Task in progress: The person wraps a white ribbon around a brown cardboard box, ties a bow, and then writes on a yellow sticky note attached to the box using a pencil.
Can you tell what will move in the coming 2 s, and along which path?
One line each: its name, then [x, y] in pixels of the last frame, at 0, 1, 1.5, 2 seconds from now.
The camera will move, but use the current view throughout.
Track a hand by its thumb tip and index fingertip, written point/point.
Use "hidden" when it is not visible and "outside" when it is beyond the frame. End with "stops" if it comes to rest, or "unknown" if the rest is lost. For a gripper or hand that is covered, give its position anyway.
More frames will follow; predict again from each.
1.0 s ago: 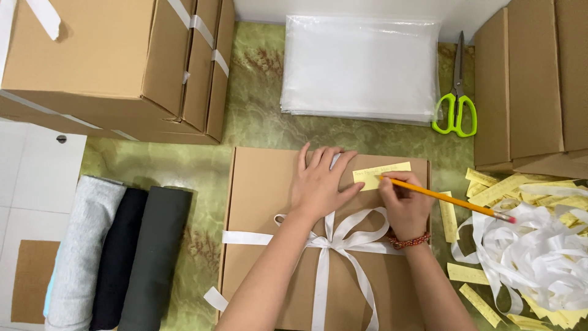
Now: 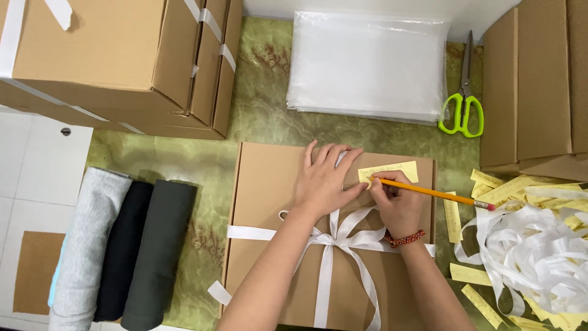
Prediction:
right hand: [375, 179]/[372, 177] [381, 174]/[382, 165] [382, 176]/[380, 172] [379, 175]/[376, 174]

